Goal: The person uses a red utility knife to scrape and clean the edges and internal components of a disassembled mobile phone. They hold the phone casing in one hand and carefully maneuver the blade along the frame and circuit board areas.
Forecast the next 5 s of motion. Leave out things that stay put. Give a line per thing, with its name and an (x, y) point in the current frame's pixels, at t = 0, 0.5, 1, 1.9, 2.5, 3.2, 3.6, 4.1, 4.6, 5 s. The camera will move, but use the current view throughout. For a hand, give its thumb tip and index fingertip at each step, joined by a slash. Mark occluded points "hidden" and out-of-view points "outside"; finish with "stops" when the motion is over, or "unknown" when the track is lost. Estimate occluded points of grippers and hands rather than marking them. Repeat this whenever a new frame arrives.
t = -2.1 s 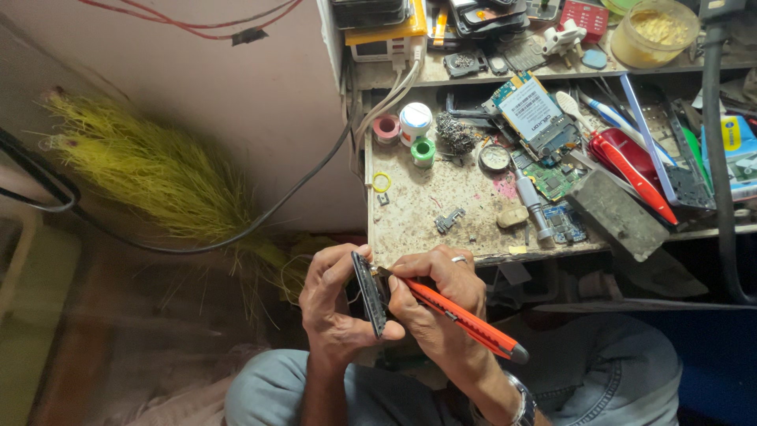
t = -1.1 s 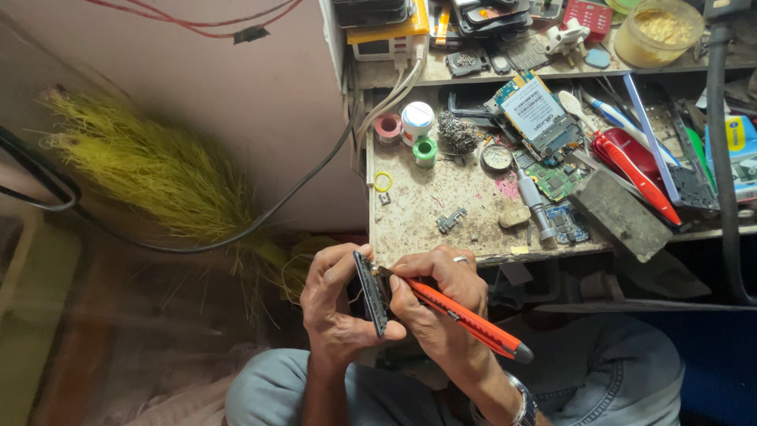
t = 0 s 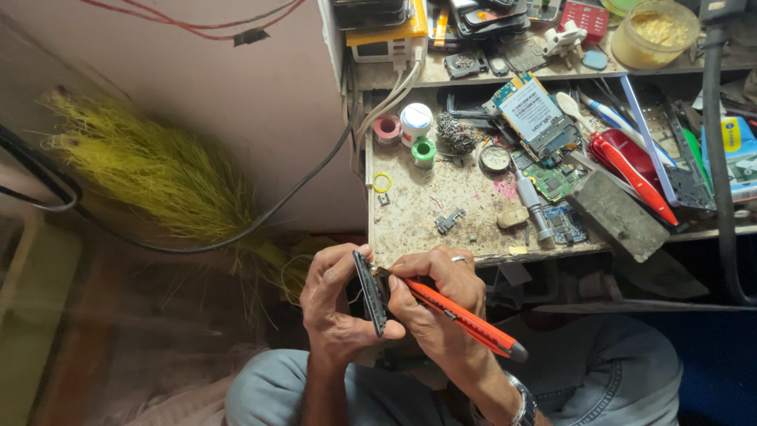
red utility knife: (455, 312) (458, 310) (456, 308) (457, 310) (464, 307) (455, 259) (463, 254) (467, 254) (421, 378) (404, 383)
disassembled black mobile phone: (371, 292) (372, 292) (372, 290) (373, 293) (364, 284) (355, 261) (355, 250) (361, 254) (297, 310) (275, 345)
left hand: (405, 335)/(359, 251) (406, 335)/(360, 251) (407, 332)/(361, 252) (407, 332)/(359, 252) (402, 323)/(360, 247) (405, 285)/(364, 238) (403, 283)/(361, 230) (408, 293)/(365, 231) (353, 342)/(306, 275) (336, 368)/(280, 294)
right hand: (393, 279)/(403, 272) (396, 279)/(404, 270) (395, 278)/(402, 269) (395, 279)/(403, 270) (399, 276)/(409, 268) (411, 245)/(416, 241) (416, 247)/(420, 241) (415, 249)/(417, 241) (378, 332)/(375, 333) (365, 341)/(348, 341)

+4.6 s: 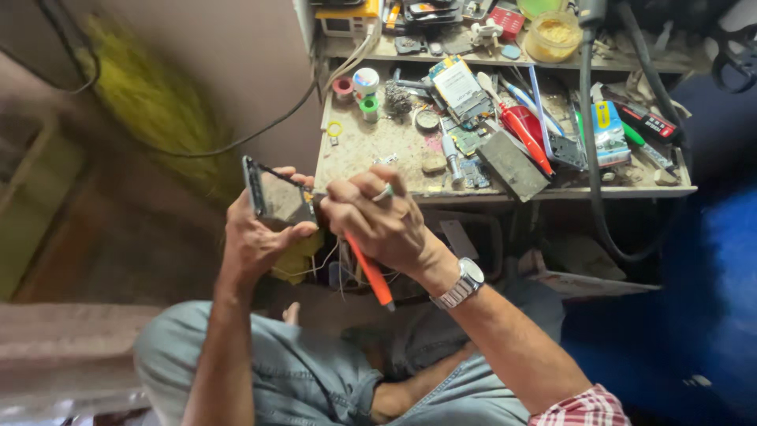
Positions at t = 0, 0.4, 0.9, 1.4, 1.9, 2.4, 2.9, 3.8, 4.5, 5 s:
red utility knife: (362, 256) (348, 260) (427, 227) (425, 212) (417, 211) (413, 211) stops
disassembled black mobile phone: (279, 195) (256, 212) (323, 214) (334, 196) (337, 197) (339, 200) stops
left hand: (317, 229)/(291, 174) (299, 242)/(269, 178) (356, 239)/(328, 178) (364, 221)/(332, 157) (364, 226)/(332, 157) (364, 229)/(332, 159) (364, 232)/(332, 159) (365, 230)/(336, 159) stops
right hand: (337, 218)/(333, 206) (326, 227)/(312, 215) (377, 194)/(387, 187) (376, 186)/(382, 182) (367, 188)/(373, 183) stops

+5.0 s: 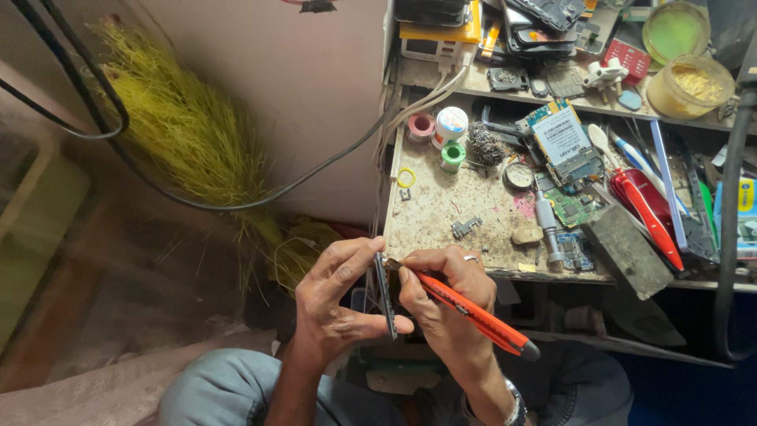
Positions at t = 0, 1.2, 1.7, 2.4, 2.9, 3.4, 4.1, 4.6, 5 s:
disassembled black mobile phone: (386, 296) (386, 296) (387, 297) (386, 295) (386, 295) (387, 296) (386, 297) (376, 297) (359, 287)

